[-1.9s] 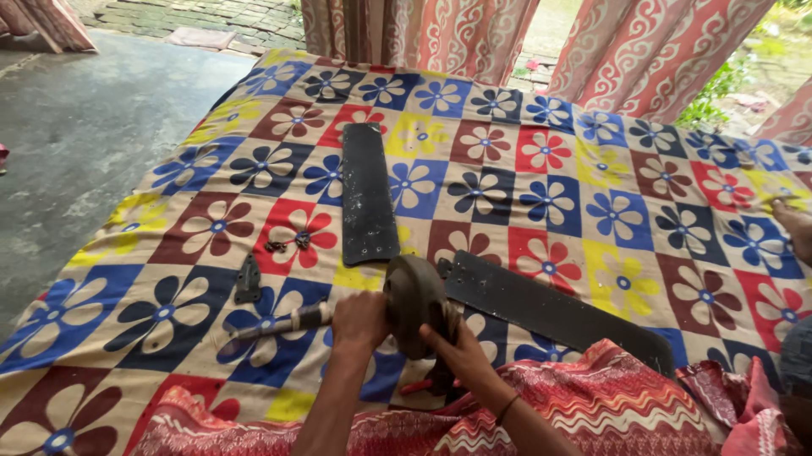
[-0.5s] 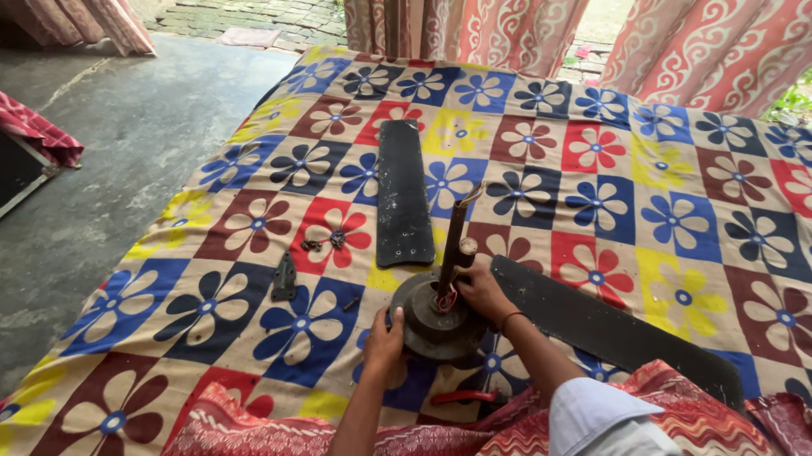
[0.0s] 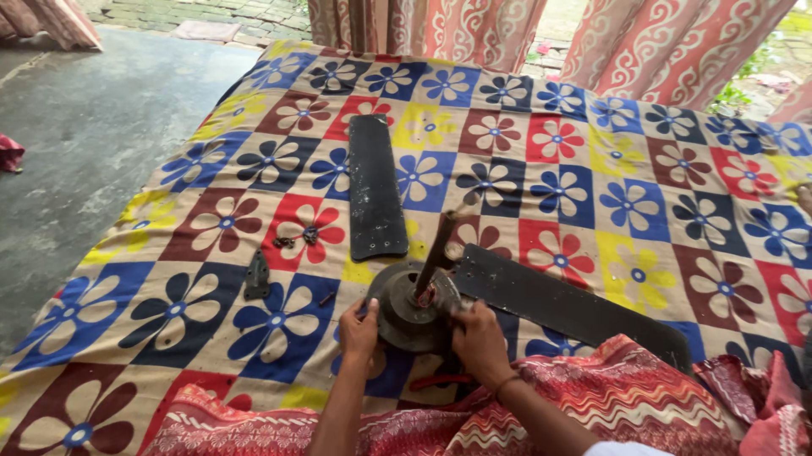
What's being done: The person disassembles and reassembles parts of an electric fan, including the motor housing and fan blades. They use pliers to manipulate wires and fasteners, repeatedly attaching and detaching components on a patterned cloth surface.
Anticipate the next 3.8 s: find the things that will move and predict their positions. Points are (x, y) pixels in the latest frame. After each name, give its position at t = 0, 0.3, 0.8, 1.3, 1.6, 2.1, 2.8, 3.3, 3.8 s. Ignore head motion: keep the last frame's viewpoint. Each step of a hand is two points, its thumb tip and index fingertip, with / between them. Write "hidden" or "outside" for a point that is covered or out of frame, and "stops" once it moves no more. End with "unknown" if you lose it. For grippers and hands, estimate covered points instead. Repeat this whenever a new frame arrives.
round fan motor housing with downrod: (416, 301) (398, 284) (405, 275) (397, 298) stops
black fan blade with bracket: (571, 308) (571, 308) (577, 306) (643, 207) (715, 154) (384, 353) (289, 350) (305, 363) (314, 356)
red-handled pliers: (440, 381) (440, 381) (440, 381) (440, 381) (440, 381) (440, 381) (440, 381) (460, 390) (491, 349)
dark checked rag: hidden (464, 377) (457, 373) (457, 373) (457, 373) (457, 373) (549, 315) (531, 321) (531, 321)
left hand: (375, 298)/(374, 296) (356, 293)/(350, 296) (362, 299)/(357, 302) (360, 293)/(337, 297) (365, 266)/(351, 262) (433, 284)/(397, 293) (359, 294)/(320, 299) (351, 326)/(313, 327) (443, 381)/(446, 370)
right hand: (459, 325)/(453, 314) (463, 360)/(455, 350) (504, 317)/(516, 273) (657, 183)/(658, 200) outside/(804, 147) (487, 305)/(481, 304) (495, 335)/(485, 325) (476, 394)/(462, 376) (483, 317)/(480, 316)

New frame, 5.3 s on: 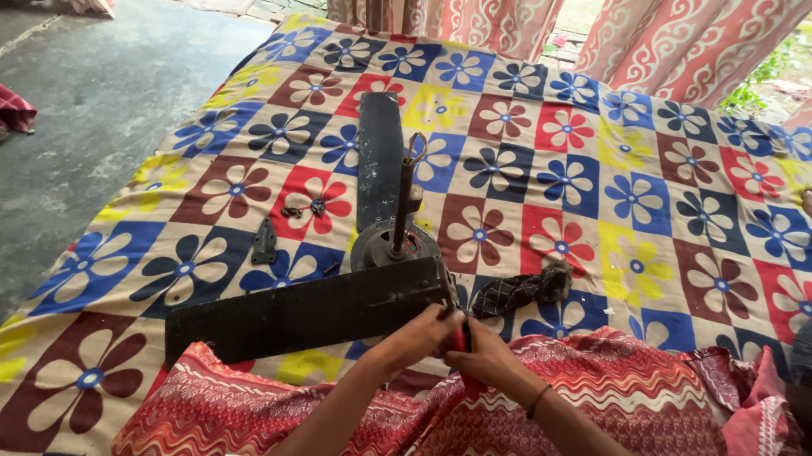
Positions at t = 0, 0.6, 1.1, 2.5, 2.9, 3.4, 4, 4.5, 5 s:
round fan motor housing with downrod: (396, 247) (396, 247) (396, 247) (396, 247) (381, 246) (475, 201) (478, 208) stops
black fan blade with bracket: (311, 314) (301, 321) (302, 334) (303, 336) (308, 334) (310, 332) (293, 328) stops
red-handled pliers: (462, 342) (446, 361) (437, 361) (430, 367) (430, 367) (430, 367) (422, 362) (440, 337) (420, 350)
left hand: (458, 313)/(454, 328) (380, 292)/(368, 284) (401, 313)/(406, 300) (400, 317)/(404, 308) (400, 319)/(402, 305) (402, 317)/(405, 306) (390, 297)/(392, 285) (390, 294)/(385, 283) (389, 291)/(388, 278)
right hand: (439, 355)/(450, 344) (446, 375)/(451, 373) (441, 380)/(441, 371) (436, 309)/(466, 334) (377, 184)/(388, 185) (494, 134)/(502, 142) (426, 392)/(448, 376) (440, 352)/(441, 359) (426, 359)/(426, 359)

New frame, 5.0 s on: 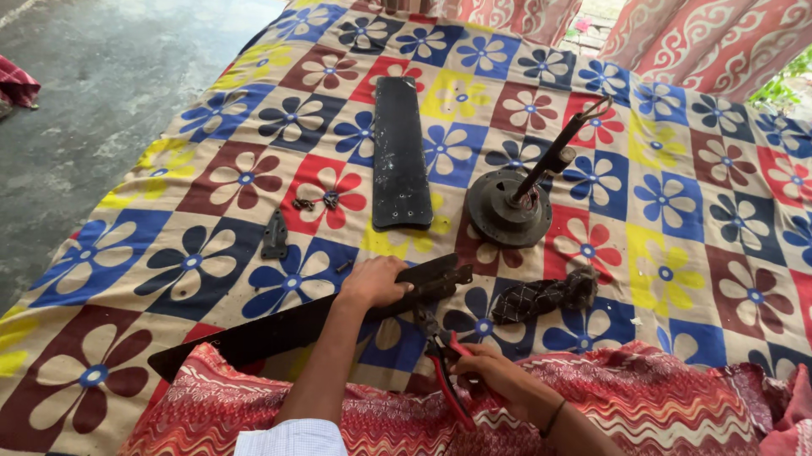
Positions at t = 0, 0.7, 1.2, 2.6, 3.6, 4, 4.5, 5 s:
red-handled pliers: (444, 357) (449, 351) (447, 332) (445, 348) (447, 332) (456, 331) (466, 360) (444, 353)
right hand: (447, 363)/(447, 362) (453, 354)/(453, 353) (443, 357)/(448, 360) (450, 354)/(449, 359) (446, 352)/(462, 359) (463, 352)/(474, 342) (454, 365)/(456, 361) (441, 352)/(444, 357)

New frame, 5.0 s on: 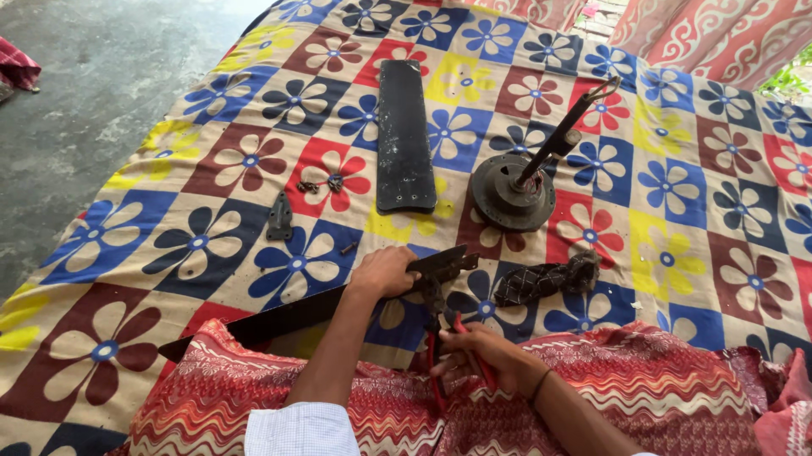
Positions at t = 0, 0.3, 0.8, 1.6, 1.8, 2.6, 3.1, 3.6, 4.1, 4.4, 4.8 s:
black fan blade with bracket: (315, 309) (315, 309) (314, 310) (317, 309) (316, 309) (316, 308) (353, 304) (371, 304) stops
red-handled pliers: (448, 336) (450, 335) (447, 340) (441, 338) (440, 335) (464, 321) (485, 340) stops
left hand: (417, 278)/(415, 271) (418, 278)/(415, 268) (418, 278)/(417, 267) (418, 278)/(417, 270) (418, 279)/(418, 269) (419, 278)/(415, 269) (431, 281)/(433, 278) (434, 283)/(438, 282) (433, 284)/(437, 280) (435, 286)/(437, 281) (441, 287)/(438, 284)
right hand: (444, 335)/(448, 340) (445, 322)/(433, 335) (441, 331)/(423, 342) (435, 332)/(426, 348) (434, 328)/(426, 344) (475, 329)/(485, 316) (441, 282)/(432, 290) (450, 292)/(445, 287) (459, 287)/(446, 287) (454, 290)/(447, 288) (454, 296)/(447, 292)

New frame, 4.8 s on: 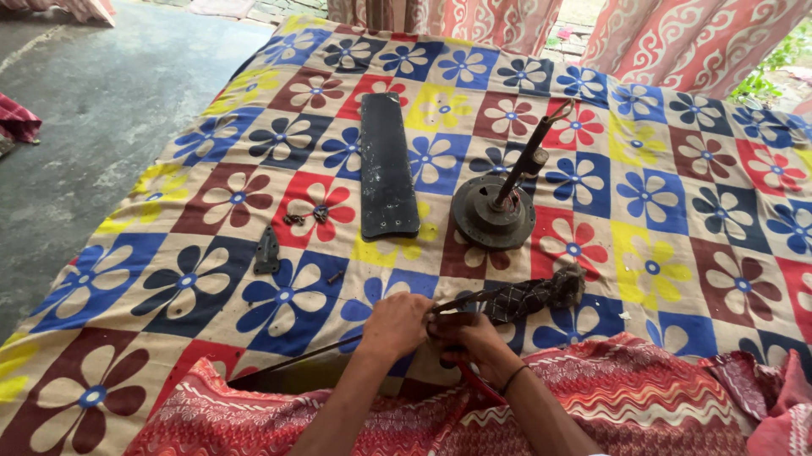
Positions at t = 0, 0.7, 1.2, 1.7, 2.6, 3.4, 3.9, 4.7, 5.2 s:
black fan blade with bracket: (362, 337) (352, 351) (348, 351) (348, 349) (347, 347) (347, 351) (346, 351) (350, 347) (348, 345)
right hand: (442, 326)/(436, 322) (460, 321)/(445, 318) (443, 326)/(433, 324) (451, 318)/(435, 318) (451, 317)/(439, 321) (443, 317)/(426, 320) (441, 314)/(429, 315) (449, 314)/(430, 321) (441, 318)/(435, 314)

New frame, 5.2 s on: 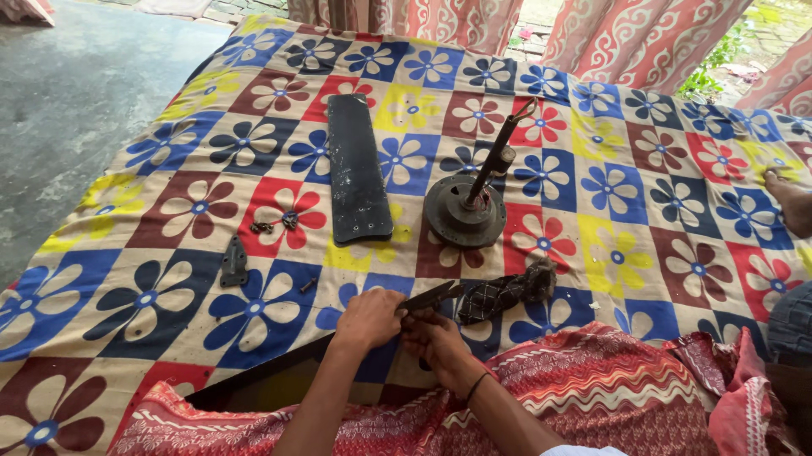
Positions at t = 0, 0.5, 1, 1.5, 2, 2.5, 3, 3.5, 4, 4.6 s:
black fan blade with bracket: (322, 351) (324, 353) (321, 354) (319, 357) (320, 358) (321, 358) (326, 362) (329, 364) (329, 377) (329, 377)
small metal bolt: hidden hidden hidden hidden hidden hidden (401, 317) (406, 318) (387, 290) (412, 305)
left hand: (404, 312)/(401, 307) (404, 313)/(400, 307) (402, 313)/(400, 305) (402, 316)/(402, 307) (404, 316)/(405, 306) (405, 316)/(406, 307) (427, 331)/(410, 320) (408, 324)/(410, 315) (393, 290)/(394, 290) (408, 303)/(413, 307)
right hand: (417, 317)/(411, 313) (420, 314)/(405, 318) (414, 316)/(406, 314) (420, 313)/(410, 311) (416, 315)/(408, 320) (416, 317)/(409, 322) (417, 331)/(415, 325) (417, 333)/(409, 334) (439, 372)/(433, 375) (420, 311)/(412, 301)

